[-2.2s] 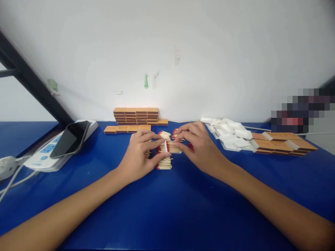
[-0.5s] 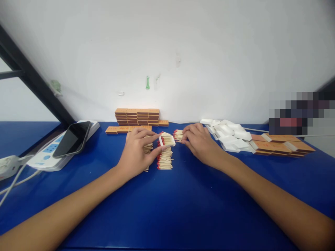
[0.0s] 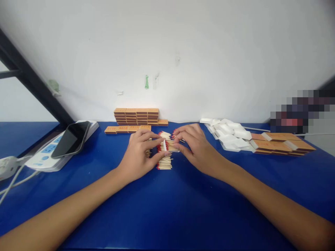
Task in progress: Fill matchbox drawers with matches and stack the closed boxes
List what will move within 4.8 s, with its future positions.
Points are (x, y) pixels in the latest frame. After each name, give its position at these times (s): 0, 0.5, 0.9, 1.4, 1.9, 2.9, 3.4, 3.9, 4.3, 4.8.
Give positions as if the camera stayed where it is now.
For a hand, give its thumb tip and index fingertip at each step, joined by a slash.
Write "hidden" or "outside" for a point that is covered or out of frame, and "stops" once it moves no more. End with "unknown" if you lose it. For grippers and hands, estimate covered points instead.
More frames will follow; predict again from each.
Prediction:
white matchbox drawer: (172, 146) (173, 148) (173, 149) (173, 149) (167, 141) (166, 141) (167, 142) (170, 144) (172, 147) (172, 147)
left hand: (169, 153)/(168, 141) (171, 156)/(171, 144) (171, 155)/(171, 144) (171, 154)/(171, 144) (165, 146)/(163, 137) (165, 148)/(163, 137) (166, 149)/(164, 139) (168, 151)/(166, 140) (170, 153)/(169, 142) (170, 153)/(170, 142)
right hand: (175, 144)/(176, 146) (175, 144)/(174, 145) (177, 145)/(172, 146) (179, 142)/(174, 144) (182, 140)/(184, 142) (190, 136)/(192, 138) (190, 135)/(192, 138) (179, 143)/(179, 145) (177, 146)/(176, 146) (177, 146)/(173, 147)

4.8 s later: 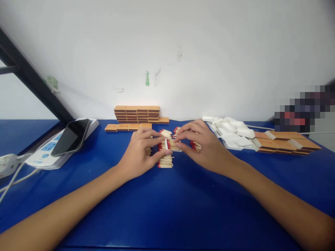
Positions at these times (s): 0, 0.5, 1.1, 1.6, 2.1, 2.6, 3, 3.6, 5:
white matchbox drawer: (173, 145) (173, 145) (171, 141) (167, 137) (167, 137) (167, 137) (167, 137) (172, 142) (162, 134)
left hand: (172, 152)/(171, 140) (171, 151)/(170, 140) (168, 147)/(167, 137) (166, 143)/(163, 134) (166, 143)/(163, 134) (168, 144)/(163, 134) (167, 144)/(163, 134) (169, 149)/(168, 138) (162, 140)/(159, 131)
right hand: (178, 144)/(174, 145) (180, 140)/(178, 142) (183, 138)/(179, 139) (185, 145)/(187, 148) (181, 146)/(186, 150) (175, 144)/(182, 151) (181, 144)/(184, 149) (178, 140)/(179, 145) (165, 118)/(170, 121)

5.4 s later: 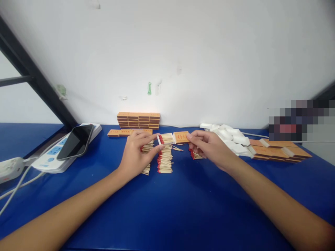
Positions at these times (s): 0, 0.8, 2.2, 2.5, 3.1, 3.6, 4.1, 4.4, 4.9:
white matchbox drawer: (166, 139) (168, 140) (170, 144) (170, 144) (171, 144) (172, 149) (169, 153) (174, 156) (173, 157)
orange matchbox sleeve: (181, 137) (182, 139) (177, 144) (176, 144) (176, 144) (175, 149) (171, 152) (175, 154) (175, 156)
left hand: (163, 145)/(161, 136) (166, 148)/(163, 137) (165, 144)/(164, 139) (163, 141)/(162, 137) (165, 144)/(165, 138) (172, 155)/(170, 138) (172, 155)/(170, 142) (176, 160)/(173, 141) (174, 163)/(173, 145)
right hand: (186, 135)/(192, 144) (186, 138)/(191, 145) (179, 147)/(177, 139) (179, 147)/(177, 139) (179, 148)/(177, 139) (179, 151)/(171, 135) (170, 162)/(167, 141) (168, 167)/(166, 148) (169, 170)/(169, 138)

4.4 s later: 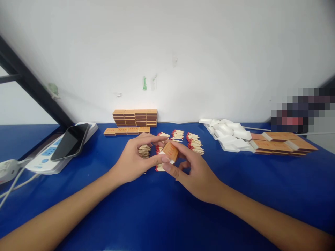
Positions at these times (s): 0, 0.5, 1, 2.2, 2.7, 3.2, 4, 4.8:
white matchbox drawer: (169, 153) (169, 155) (163, 139) hidden hidden hidden hidden hidden
orange matchbox sleeve: (170, 152) (170, 153) (164, 139) (155, 129) stops
left hand: (171, 158)/(169, 138) (169, 161)/(169, 142) (149, 134)/(150, 128) (119, 133)/(109, 129) (120, 133)/(109, 131) (120, 133)/(109, 132) (120, 133)/(108, 133) (117, 134)/(112, 129)
right hand: (163, 166)/(161, 146) (164, 168)/(165, 135) (163, 145)/(162, 136) (154, 131)/(157, 127) (156, 131)/(157, 126) (161, 128)/(160, 126) (166, 134)/(163, 138) (157, 132)/(157, 129)

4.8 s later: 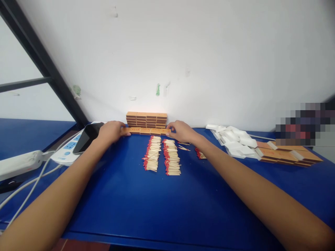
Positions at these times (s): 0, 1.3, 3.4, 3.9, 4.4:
white matchbox drawer: hidden hidden (223, 123) (213, 126) (182, 139)
left hand: (129, 134)/(125, 129) (131, 133)/(132, 128) (146, 129)/(143, 126) (156, 136)/(154, 132) (174, 149)/(171, 134)
right hand: (167, 134)/(167, 131) (165, 134)/(163, 131) (212, 202)/(208, 201) (213, 125)/(213, 128) (186, 141)/(185, 146)

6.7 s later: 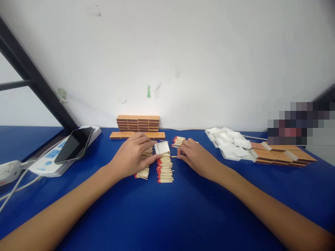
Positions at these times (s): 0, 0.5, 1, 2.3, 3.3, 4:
white matchbox drawer: (162, 148) (168, 154) (160, 143) stops
small bunch of red-tipped matches: (174, 157) (168, 153) hidden hidden hidden hidden
left hand: (161, 156)/(158, 145) (166, 161)/(166, 149) (158, 151)/(154, 142) stops
right hand: (180, 153)/(180, 157) (174, 150)/(174, 155) (179, 150)/(170, 153) (183, 148)/(186, 152) (184, 150)/(185, 154) (179, 153)/(182, 159)

